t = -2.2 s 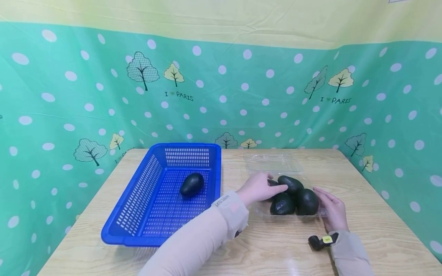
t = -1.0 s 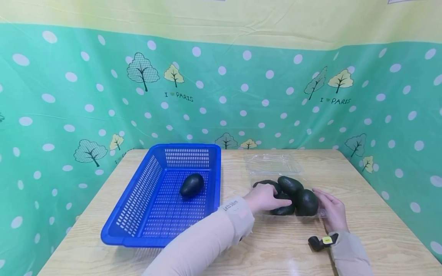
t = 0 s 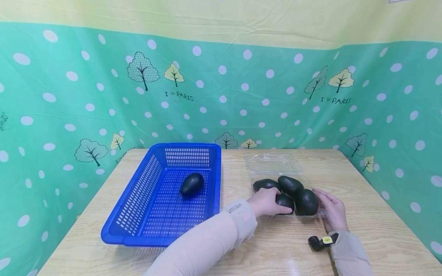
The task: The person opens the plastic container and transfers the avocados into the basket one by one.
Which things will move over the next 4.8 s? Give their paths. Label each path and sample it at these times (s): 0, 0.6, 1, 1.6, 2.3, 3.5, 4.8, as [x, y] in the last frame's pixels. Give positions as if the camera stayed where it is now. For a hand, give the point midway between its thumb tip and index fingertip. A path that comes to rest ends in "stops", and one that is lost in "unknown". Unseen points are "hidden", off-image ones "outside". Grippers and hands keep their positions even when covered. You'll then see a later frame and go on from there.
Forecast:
left hand: [284, 204] [284, 205] [284, 206] [286, 202] [286, 201] [286, 196] [286, 190]

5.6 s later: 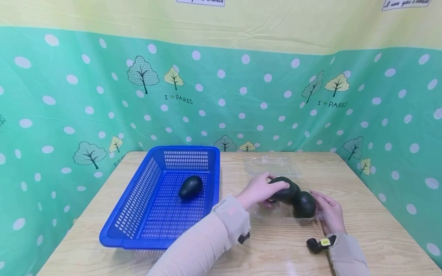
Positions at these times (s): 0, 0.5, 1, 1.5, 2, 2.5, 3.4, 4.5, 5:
dark green avocado: [280, 189] [279, 185] [277, 180] [274, 174] [268, 166] [266, 161] [247, 157] [223, 156] [217, 160]
left hand: [282, 185] [279, 180] [277, 175] [273, 168] [267, 161] [263, 155] [245, 151] [220, 150] [214, 153]

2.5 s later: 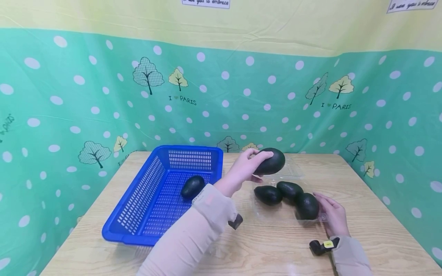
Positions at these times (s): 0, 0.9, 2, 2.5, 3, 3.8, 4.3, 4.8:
dark green avocado: [269, 162] [250, 158] [226, 157] [220, 160] [214, 162] [206, 167] [204, 172] [203, 177]
left hand: [267, 156] [248, 152] [224, 151] [217, 154] [211, 157] [202, 161] [201, 167] [199, 171]

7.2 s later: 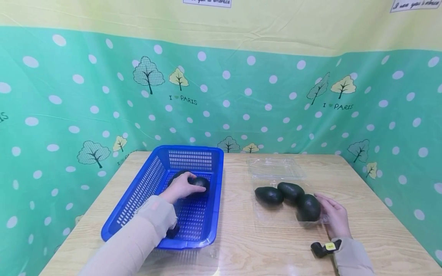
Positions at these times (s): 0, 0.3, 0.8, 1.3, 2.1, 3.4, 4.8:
left hand: [197, 185] [196, 186] [196, 188] [196, 189] [196, 189] [196, 182] [199, 170]

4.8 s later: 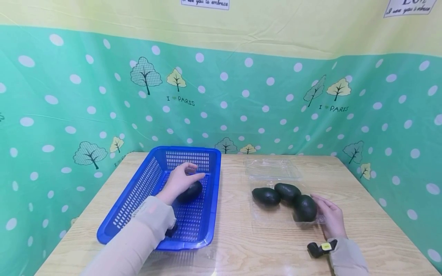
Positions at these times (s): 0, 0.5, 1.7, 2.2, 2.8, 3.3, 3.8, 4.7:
left hand: [197, 171] [202, 168] [208, 157] [214, 154] [224, 155] [234, 158] [244, 161] [255, 170]

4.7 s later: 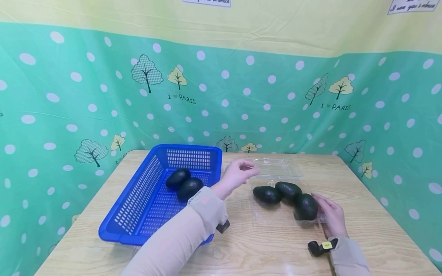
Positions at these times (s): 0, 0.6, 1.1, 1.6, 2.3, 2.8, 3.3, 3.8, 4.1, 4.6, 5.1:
dark green avocado: [267, 195] [267, 195] [267, 195] [269, 196] [269, 195] [269, 196] [270, 197] [271, 200] [271, 200] [276, 193] [274, 174]
left hand: [256, 169] [264, 175] [266, 180] [272, 187] [274, 196] [272, 199] [271, 200] [271, 203] [271, 205] [276, 197] [277, 173]

